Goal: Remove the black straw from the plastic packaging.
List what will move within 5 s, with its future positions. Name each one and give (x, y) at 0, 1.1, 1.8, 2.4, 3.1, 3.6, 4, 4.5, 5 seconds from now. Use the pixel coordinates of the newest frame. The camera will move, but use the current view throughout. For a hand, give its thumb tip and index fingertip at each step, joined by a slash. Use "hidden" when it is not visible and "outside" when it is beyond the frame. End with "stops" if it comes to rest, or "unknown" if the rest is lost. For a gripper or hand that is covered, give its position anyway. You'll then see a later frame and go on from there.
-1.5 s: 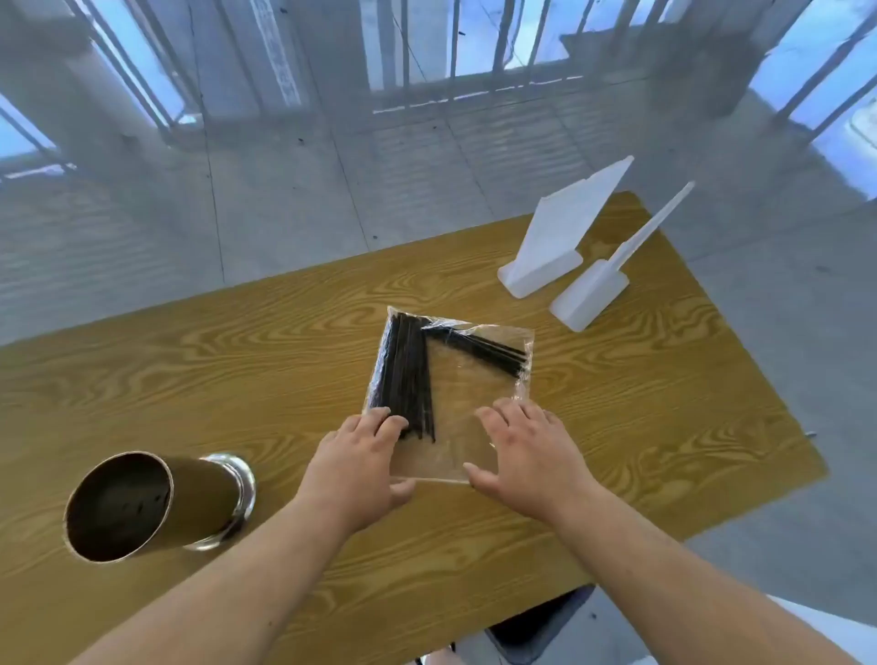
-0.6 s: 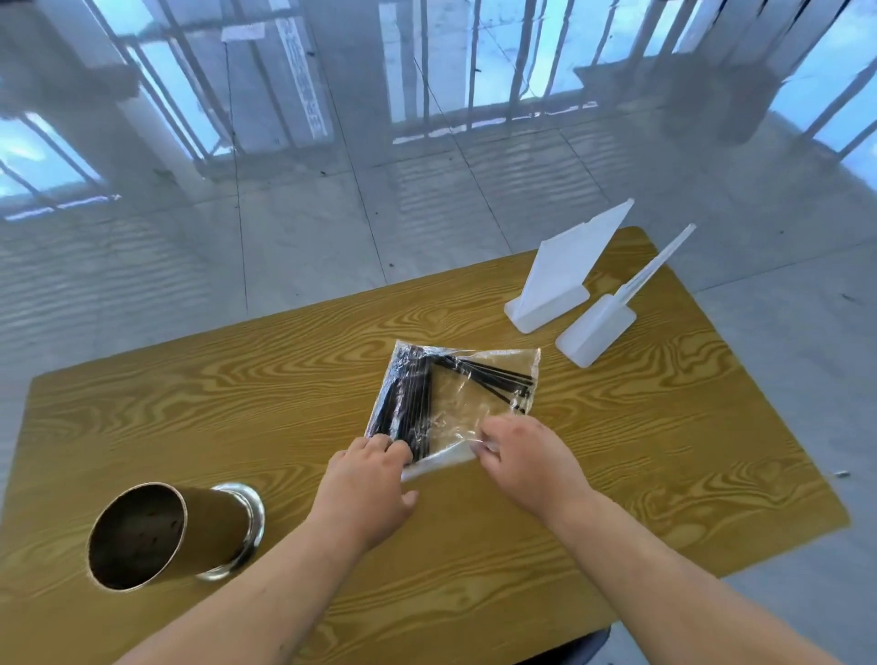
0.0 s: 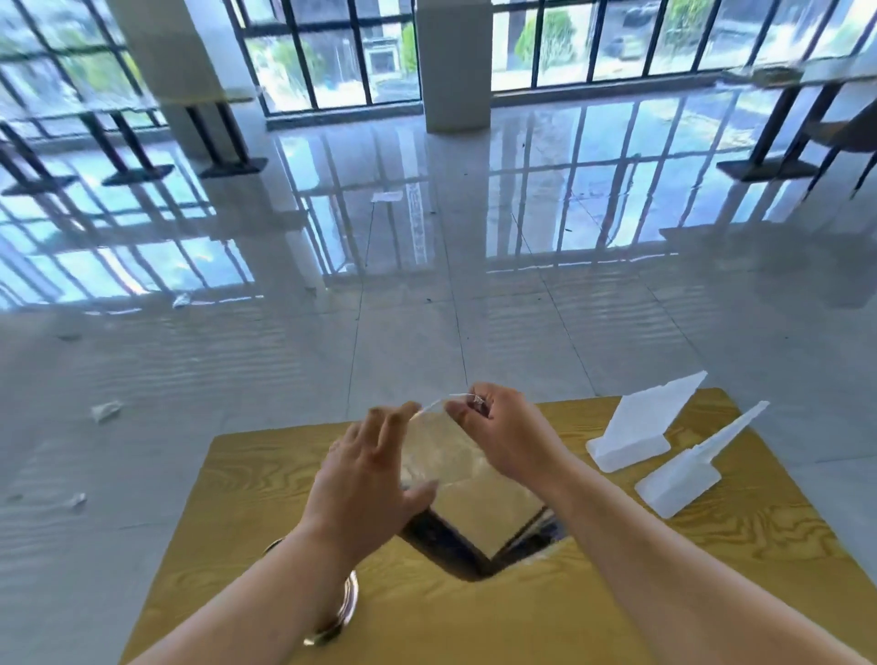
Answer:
clear plastic bag: (473, 487) (169, 412) (177, 306) (178, 287) (207, 299) (199, 280) (211, 286) (233, 279) (208, 266)
large bundle of black straws: (459, 551) (130, 490) (228, 394) (295, 360) (328, 384) (311, 360) (312, 359) (329, 353) (320, 342)
left hand: (439, 484)/(411, 407) (77, 270)/(97, 309) outside outside outside outside (58, 232)/(25, 212) (22, 186)/(35, 212) outside
right hand: (449, 401)/(476, 428) (218, 388)/(312, 378) (277, 325)/(290, 334) (346, 275)/(343, 267) (404, 296)/(402, 294) (377, 264)/(374, 263) (358, 264)/(357, 265) (387, 265)/(386, 261) (368, 252)/(366, 249)

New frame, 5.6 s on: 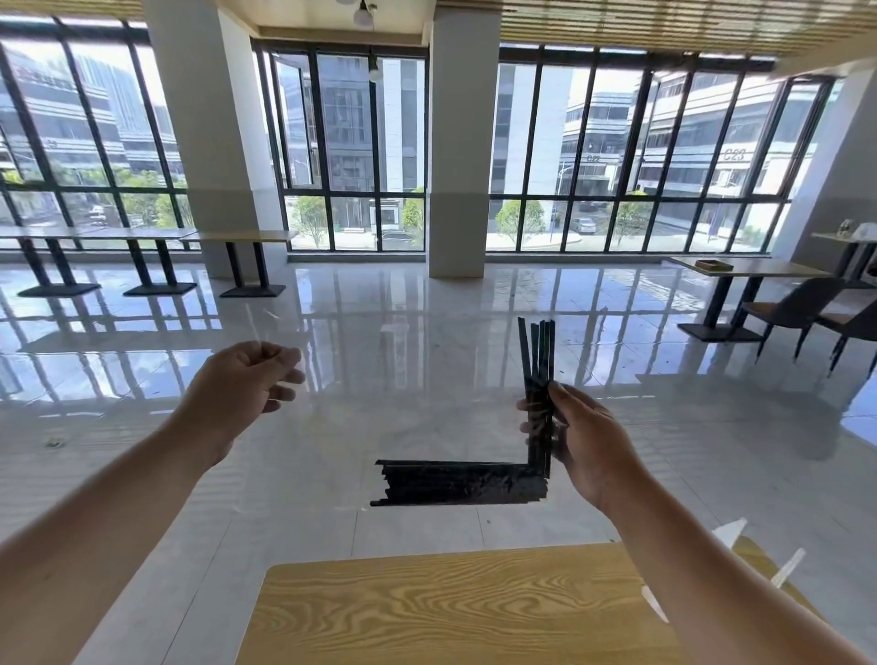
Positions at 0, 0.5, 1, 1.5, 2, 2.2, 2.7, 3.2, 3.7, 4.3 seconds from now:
clear plastic bag: (411, 411) (418, 407) (436, 419) (463, 478) (505, 559) (503, 577) (481, 600) (460, 600) (453, 588) (465, 589)
large bundle of black straws: (466, 481) (482, 456) (484, 475) (524, 534) (574, 623) (578, 636) (562, 656) (542, 653) (536, 639) (535, 644)
left hand: (292, 349)/(295, 362) (301, 360)/(306, 376) (303, 367)/(308, 378) (344, 447)/(340, 458) (380, 548)/(370, 563) (382, 572)/(377, 583) (364, 622)/(363, 636) (342, 647)/(343, 662) (354, 640)/(313, 657) outside/(372, 648)
right hand: (553, 383)/(525, 387) (556, 363)/(536, 364) (574, 379)/(553, 387) (607, 443)/(591, 450) (638, 520)/(624, 530) (631, 532)/(618, 544) (587, 550)/(576, 562) (543, 540)/(531, 554) (546, 532)/(537, 545) (557, 540)/(547, 550)

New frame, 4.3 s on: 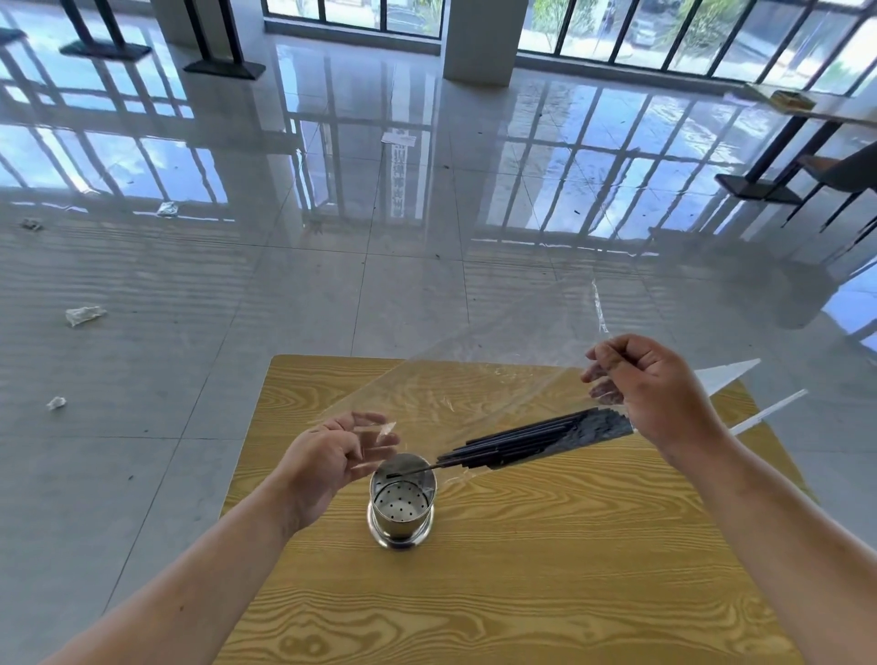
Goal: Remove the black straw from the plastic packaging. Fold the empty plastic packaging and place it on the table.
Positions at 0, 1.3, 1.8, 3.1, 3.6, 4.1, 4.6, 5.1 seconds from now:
clear plastic bag: (486, 387) (472, 373) (470, 368) (601, 305) (552, 337) (578, 372) (599, 365) (602, 371)
large bundle of black straws: (537, 439) (405, 481) (408, 474) stops
left hand: (354, 458)/(384, 427) (329, 429)/(340, 433) (321, 428)/(335, 441) (559, 402)/(520, 399) (468, 312)/(469, 309) (482, 290)/(479, 285) (517, 290)/(515, 298) (506, 312)/(524, 316)
right hand: (600, 350)/(587, 359) (548, 318)/(540, 334) (552, 295)/(545, 311) (754, 291)/(744, 293) (640, 366)/(631, 362) (721, 327)/(659, 335) (694, 325)/(685, 319) (717, 345)/(695, 331)

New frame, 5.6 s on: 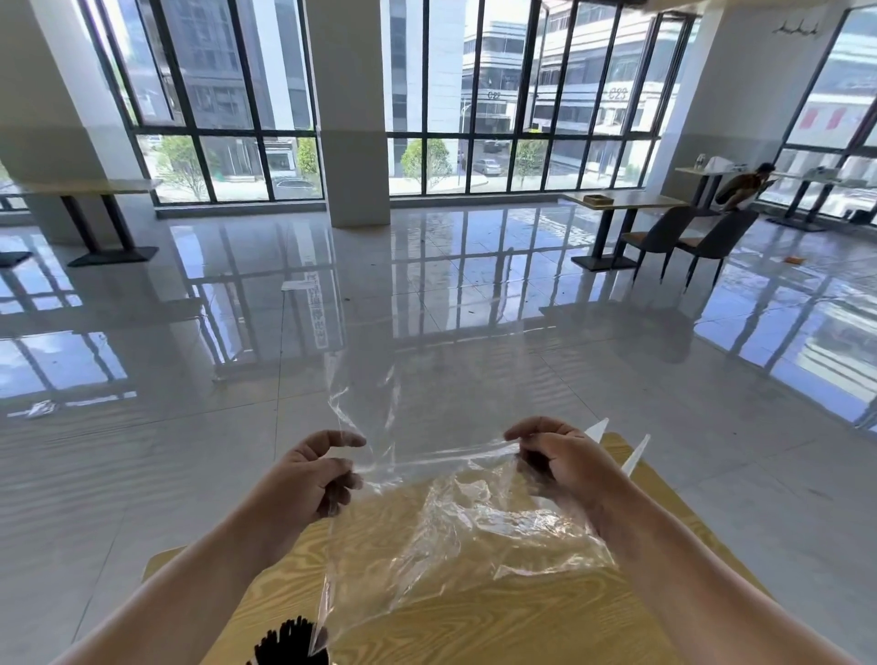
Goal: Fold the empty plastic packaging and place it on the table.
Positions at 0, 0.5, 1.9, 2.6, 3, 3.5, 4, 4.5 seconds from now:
clear plastic bag: (445, 494) (453, 513) (504, 549) (492, 596) (485, 585) (475, 599) stops
left hand: (346, 465)/(364, 449) (339, 469)/(362, 468) (460, 551)/(442, 543) (433, 599)/(424, 599) (453, 578)/(423, 539) (469, 631)/(449, 581) (468, 639)/(447, 591) (468, 638)/(448, 591)
right hand: (521, 448)/(505, 441) (538, 445)/(520, 455) (543, 565)/(543, 564) (542, 604)/(541, 614) (508, 584)/(515, 546) (480, 624)/(479, 576) stops

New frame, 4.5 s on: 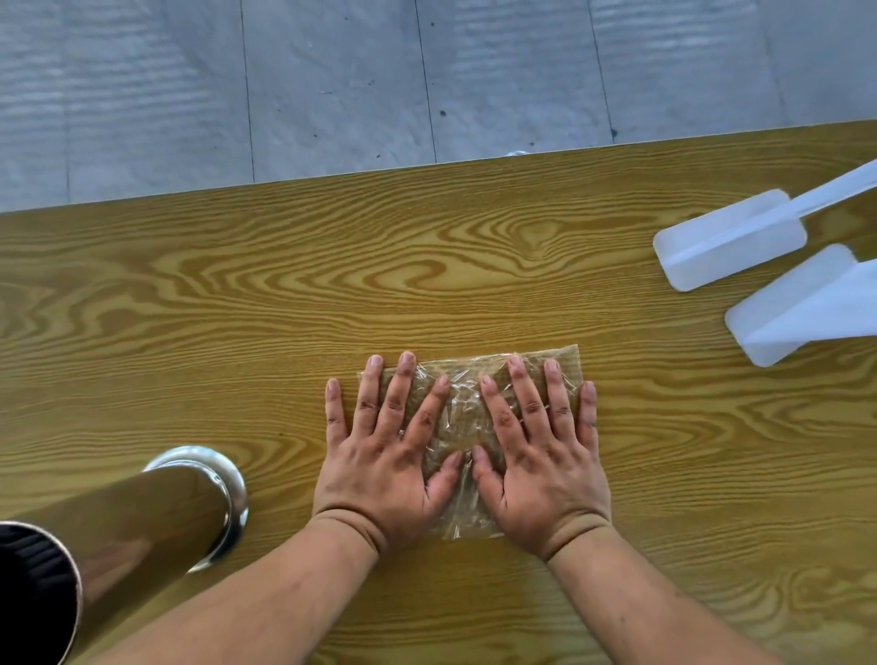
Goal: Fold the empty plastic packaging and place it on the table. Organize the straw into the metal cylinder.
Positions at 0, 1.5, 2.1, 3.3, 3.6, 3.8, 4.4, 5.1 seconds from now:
clear plastic bag: (466, 439) (405, 603) stops
left hand: (454, 452)/(436, 376) outside outside outside outside outside outside unknown
right hand: (479, 446)/(494, 375) outside outside unknown

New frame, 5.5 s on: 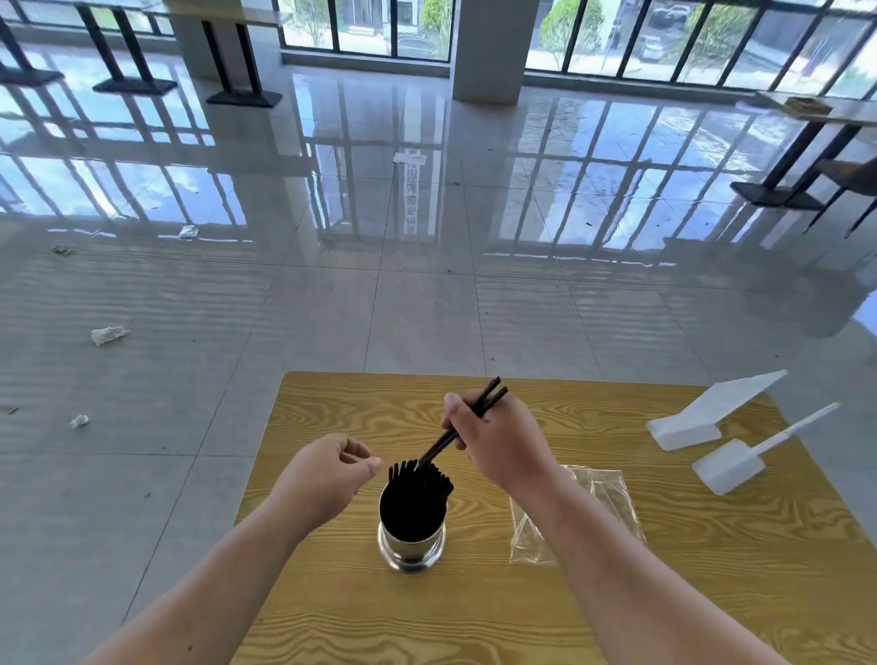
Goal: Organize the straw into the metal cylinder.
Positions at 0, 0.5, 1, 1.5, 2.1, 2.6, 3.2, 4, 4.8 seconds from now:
small bunch of black straws: hidden hidden hidden (403, 458) (434, 401) (444, 446) hidden hidden hidden
small bunch of black straws: hidden hidden hidden hidden hidden hidden hidden (469, 413) (379, 371)
left hand: (376, 461)/(367, 464) (406, 494)/(385, 444) (423, 477)/(423, 464) (409, 430)/(403, 434) (363, 400)/(365, 405) (384, 472)/(371, 464) (414, 491)/(403, 477) (468, 436)/(421, 411) (393, 349)/(409, 374)
right hand: (450, 393)/(449, 432) (430, 450)/(443, 445) (435, 491)/(435, 477) (464, 454)/(458, 454) (422, 395)/(411, 417) (429, 420)/(433, 458) (436, 489)/(441, 488) (476, 378)/(485, 384) (494, 400)/(495, 395)

